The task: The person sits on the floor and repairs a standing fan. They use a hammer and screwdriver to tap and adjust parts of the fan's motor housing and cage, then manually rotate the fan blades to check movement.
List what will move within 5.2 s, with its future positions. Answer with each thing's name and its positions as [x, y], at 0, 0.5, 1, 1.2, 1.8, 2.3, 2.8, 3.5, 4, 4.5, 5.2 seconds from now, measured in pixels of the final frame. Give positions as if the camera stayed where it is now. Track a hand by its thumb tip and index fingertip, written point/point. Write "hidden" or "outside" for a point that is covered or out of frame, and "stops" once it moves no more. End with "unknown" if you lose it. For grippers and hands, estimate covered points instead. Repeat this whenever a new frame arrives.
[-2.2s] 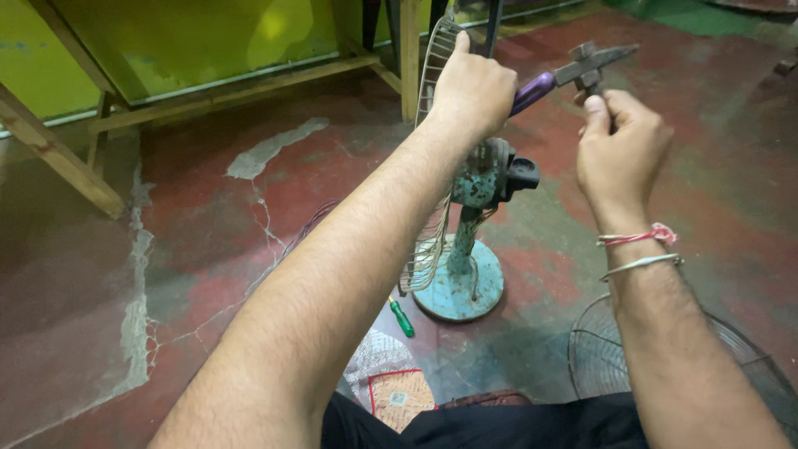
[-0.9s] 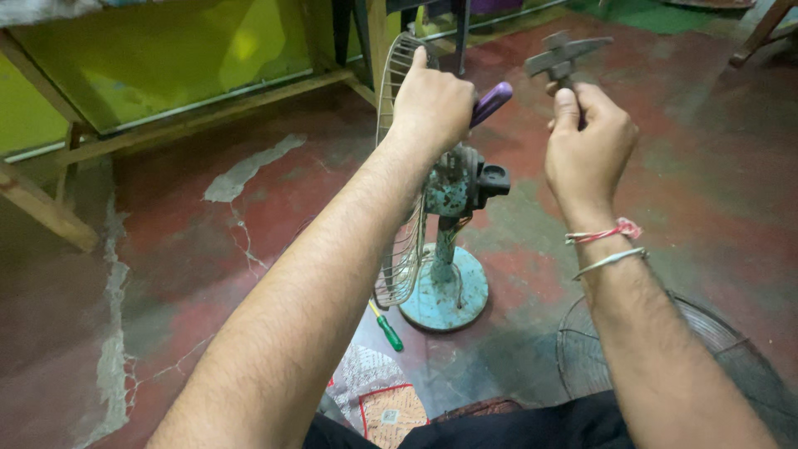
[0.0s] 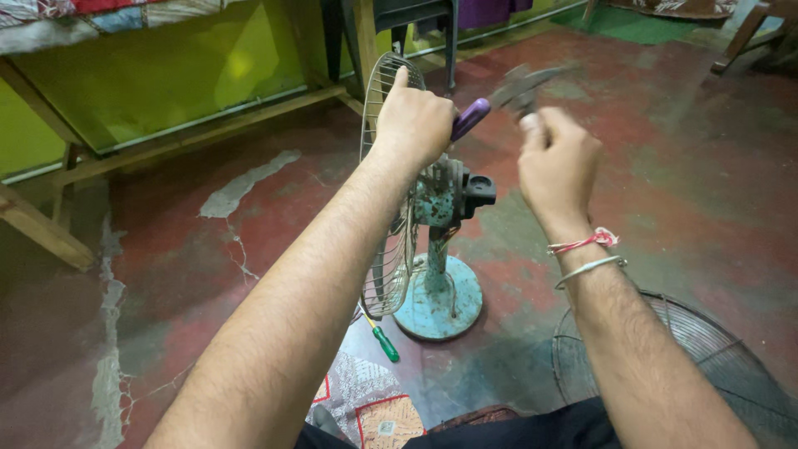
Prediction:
small metal hammer: [526, 110] [524, 97] [537, 93] [537, 101] [540, 98] [541, 98] [490, 106] [487, 121] [482, 128] [479, 134] [484, 107]
purple-handled screwdriver: [466, 121] [467, 114] [467, 121] [467, 124] [468, 119] [467, 122] [452, 145] [453, 151] [450, 150] [448, 152] [457, 139]
left hand: [444, 136]/[435, 132] [441, 117]/[436, 127] [444, 131]/[437, 132] [446, 130]/[437, 130] [446, 142]/[437, 131] [447, 137]/[439, 135] [454, 122]/[450, 112] [386, 119]/[392, 140] [386, 217]/[380, 215] [374, 227]/[356, 225] [450, 94]/[440, 92]
right hand: [536, 111]/[529, 114] [522, 105]/[522, 112] [531, 104]/[529, 110] [527, 109]/[528, 113] [532, 112]/[528, 112] [507, 101]/[523, 120] [470, 113]/[472, 123] [471, 120]/[481, 120] [469, 126]/[479, 124] [468, 130]/[478, 122] [468, 110]/[480, 111]

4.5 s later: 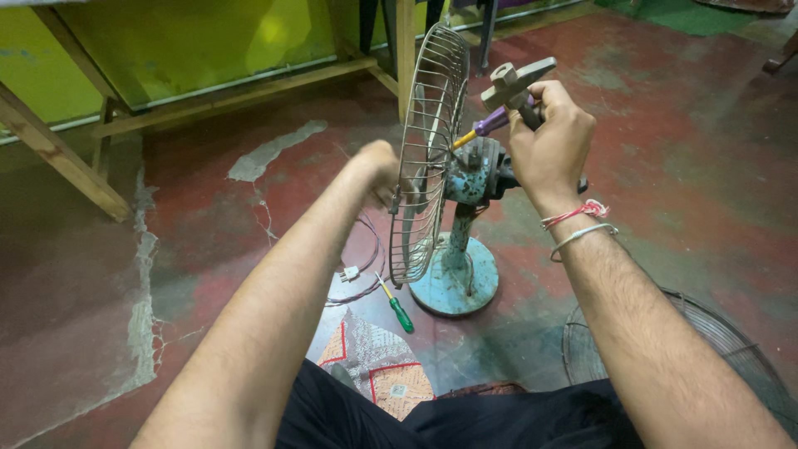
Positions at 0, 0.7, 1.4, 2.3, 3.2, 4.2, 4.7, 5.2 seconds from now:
small metal hammer: [524, 107] [530, 80] [545, 74] [573, 69] [569, 68] [568, 68] [574, 63] [564, 75]
purple-handled screwdriver: [489, 123] [498, 111] [506, 93] [507, 87] stops
left hand: [402, 197]/[384, 193] [498, 62]/[487, 59] [500, 117]/[481, 97] stops
right hand: [512, 102]/[524, 94] [513, 81]/[526, 84] [519, 77]/[527, 88] [580, 73]/[578, 77] [574, 76]/[571, 80] [574, 82]/[575, 89] [571, 78]/[573, 83] [569, 83]/[571, 89]

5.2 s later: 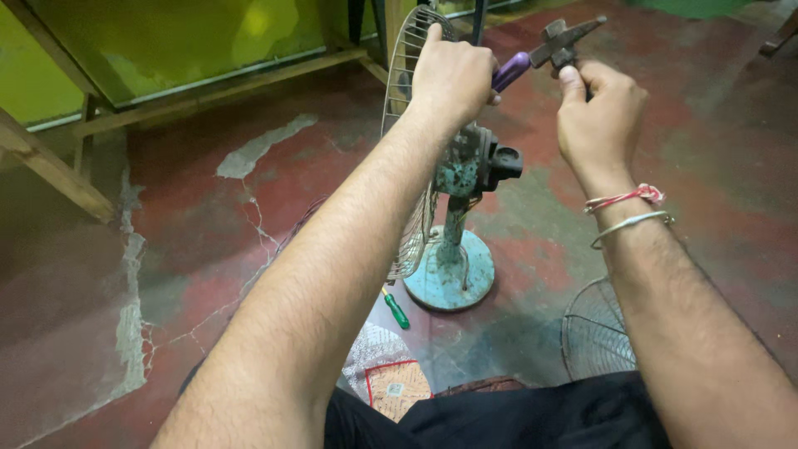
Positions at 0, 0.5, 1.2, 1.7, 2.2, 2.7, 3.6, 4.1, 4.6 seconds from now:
small metal hammer: [565, 61] [576, 54] [560, 52] [572, 50] [564, 49] [546, 60] [540, 69] [539, 75] [533, 80]
purple-handled screwdriver: [507, 75] [501, 76] [503, 72] [501, 78] [507, 66] [509, 85] [495, 104] [494, 109] [489, 110]
left hand: [495, 105]/[481, 92] [491, 100]/[479, 85] [493, 104]/[484, 87] [491, 104]/[477, 87] [495, 99]/[485, 83] [500, 100]/[483, 91] [426, 67]/[429, 82] [424, 147]/[406, 151] [424, 129]/[414, 92]
right hand: [570, 69]/[572, 76] [569, 60]/[575, 74] [566, 60]/[574, 72] [566, 55]/[574, 74] [562, 59]/[567, 74] [517, 56]/[521, 67] [517, 64]/[531, 74] [521, 73]/[534, 83] [515, 78]/[526, 82]

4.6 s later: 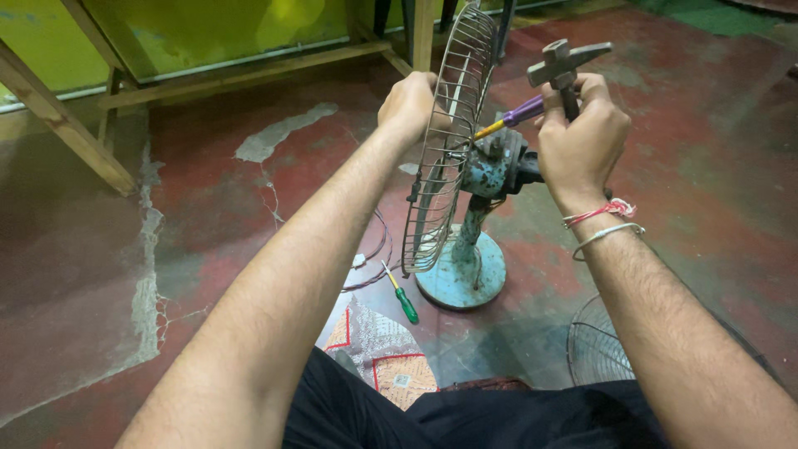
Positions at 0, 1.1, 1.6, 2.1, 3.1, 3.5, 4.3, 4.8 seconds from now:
small metal hammer: [565, 87] [552, 94] [555, 92] [552, 96] [591, 87] [598, 84] [592, 85] [616, 80]
purple-handled screwdriver: [517, 115] [519, 112] [517, 110] [514, 115] [533, 90] [532, 91] [530, 93] [531, 98]
left hand: [448, 128]/[441, 91] [506, 123]/[504, 91] [519, 111]/[501, 91] [515, 116]/[498, 95] [516, 112]/[522, 91] [516, 115]/[518, 94] stops
right hand: [547, 85]/[558, 89] [544, 96]/[560, 87] [543, 98]/[558, 88] [541, 98]/[558, 90] [596, 91]/[567, 109] [601, 94]/[587, 104] [600, 90]/[584, 103] [606, 89]/[590, 97]

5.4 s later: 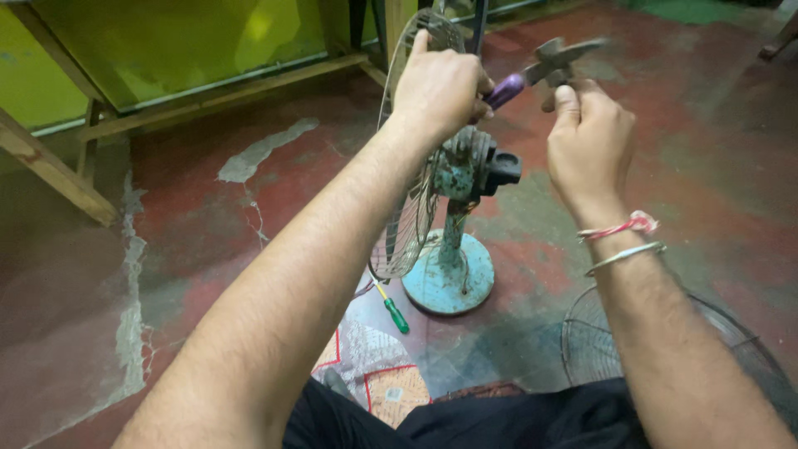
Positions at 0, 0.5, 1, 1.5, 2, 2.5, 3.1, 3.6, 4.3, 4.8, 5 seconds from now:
small metal hammer: [560, 79] [575, 76] [557, 85] [552, 105] [562, 93] [562, 101] [557, 89] [551, 84] [555, 81] [577, 76] [568, 78]
right hand: [566, 88]/[559, 106] [572, 84]/[562, 105] [564, 97]/[555, 112] [557, 110]/[551, 122] [564, 103]/[553, 119] [563, 109]/[551, 125] [572, 93]/[558, 113] [557, 93]/[551, 109] [562, 88]/[555, 109] stops

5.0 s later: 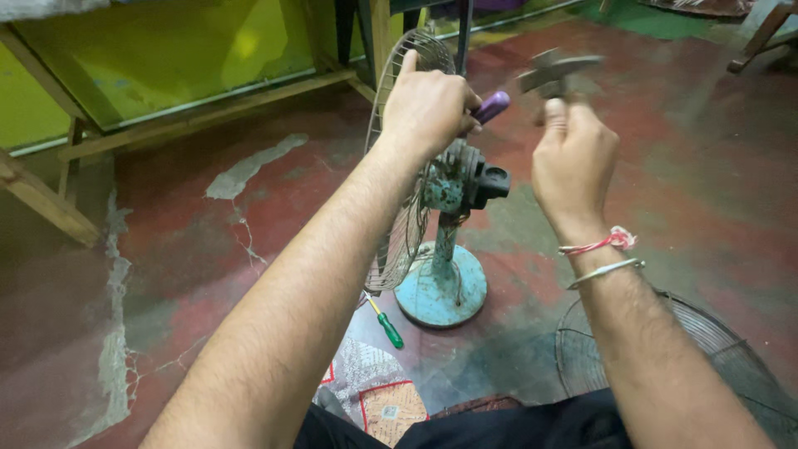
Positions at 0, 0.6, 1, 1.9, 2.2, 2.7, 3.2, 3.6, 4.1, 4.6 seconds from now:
small metal hammer: [554, 91] [546, 89] [545, 92] [547, 201] [546, 260] [527, 297] [513, 315] [514, 302] [495, 315] [495, 315]
purple-handled screwdriver: [489, 110] [488, 98] [490, 100] [550, 189] [570, 220] [501, 290] [494, 293] [461, 349] stops
left hand: [475, 129]/[476, 111] [481, 124]/[479, 108] [483, 125]/[480, 106] [526, 81]/[520, 81] [555, 218]/[542, 198] [494, 310]/[483, 293] [481, 319]/[482, 315] [472, 308]/[463, 309] [379, 297]/[377, 297] [361, 268]/[371, 264]
right hand: [548, 100]/[545, 121] [554, 97]/[545, 117] [549, 107]/[544, 125] [552, 210]/[530, 209] [548, 258]/[532, 250] [524, 303]/[522, 304] [518, 316]/[521, 316] [512, 291]/[523, 293] [442, 280]/[448, 265] [413, 279]/[433, 234]

